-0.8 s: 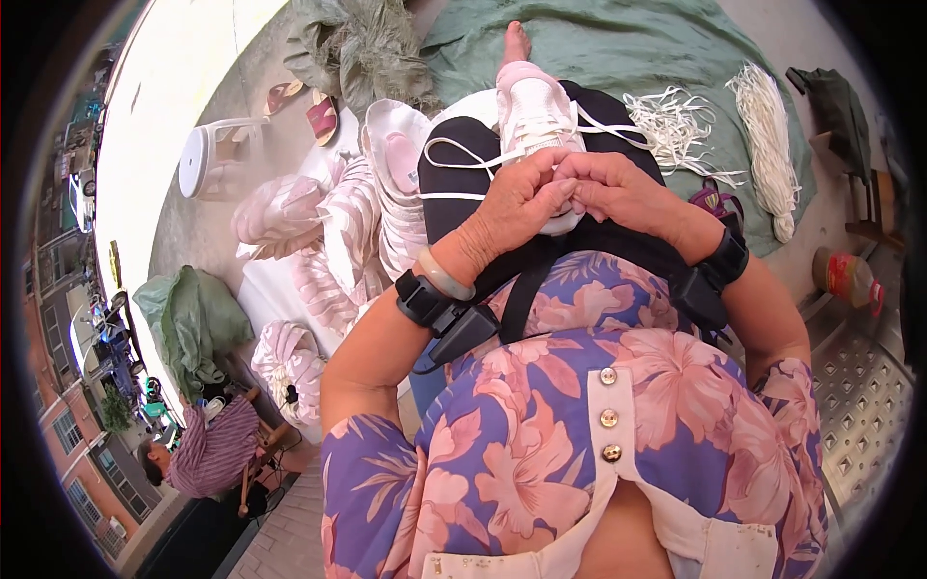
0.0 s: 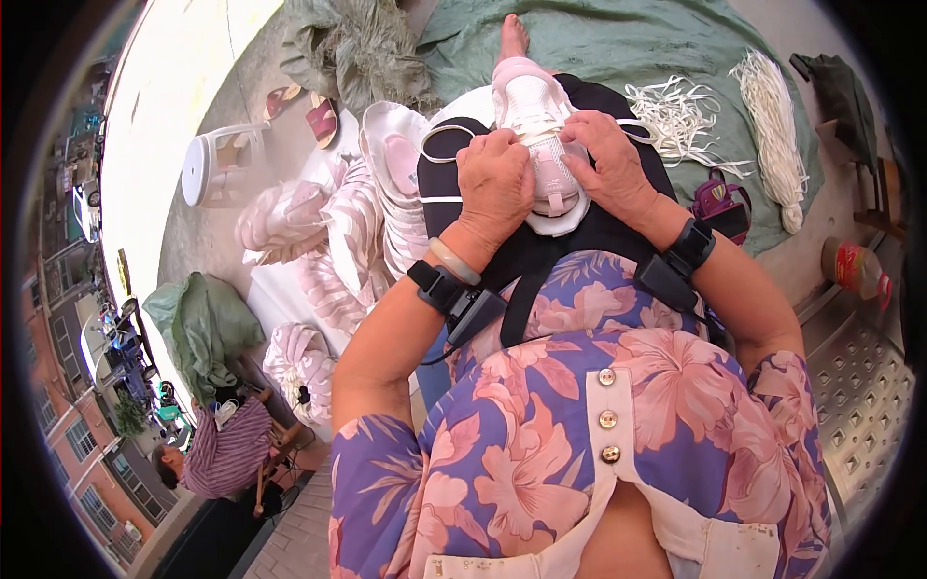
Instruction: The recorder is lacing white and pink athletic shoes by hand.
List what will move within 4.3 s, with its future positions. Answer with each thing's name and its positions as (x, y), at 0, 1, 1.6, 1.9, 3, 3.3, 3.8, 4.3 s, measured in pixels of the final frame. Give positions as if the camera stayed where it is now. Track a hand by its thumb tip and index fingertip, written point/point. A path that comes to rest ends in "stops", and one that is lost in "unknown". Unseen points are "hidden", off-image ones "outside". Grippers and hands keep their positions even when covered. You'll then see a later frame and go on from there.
flat white shoelace: (539, 132) (540, 132) (542, 134) (542, 134) (546, 144) (552, 140) stops
left hand: (526, 163)/(523, 156) (532, 165)/(533, 156) (534, 167)/(538, 157) (531, 163)/(536, 152) (509, 165)/(503, 159) (515, 164)/(509, 154) (531, 154)/(534, 141) (546, 153)/(544, 144)
right hand: (573, 157)/(570, 137) (568, 163)/(562, 144) (567, 159)/(562, 142) (566, 159)/(560, 144) (716, 186)/(719, 179) (589, 165)/(586, 152) (655, 189)/(653, 167) (564, 167)/(565, 130)

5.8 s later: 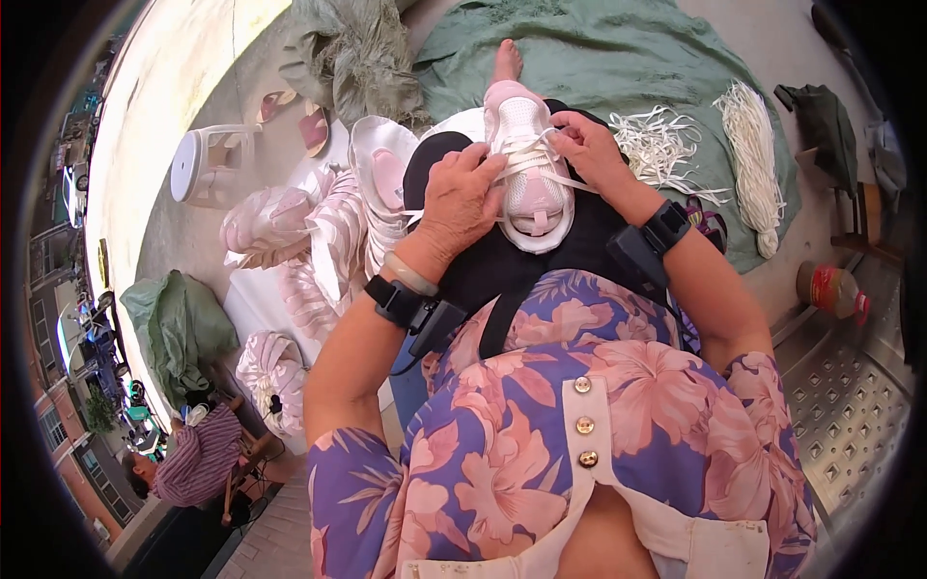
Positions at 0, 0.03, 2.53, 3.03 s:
flat white shoelace: (532, 155) (531, 155) (573, 160) (573, 171)
left hand: (490, 192)/(496, 161) (500, 191)/(510, 159) (569, 191)/(571, 174) (576, 178)/(571, 172)
right hand: (549, 137)/(551, 127) (548, 136)/(546, 129) (814, 58)/(788, 31) (600, 133)/(595, 135)

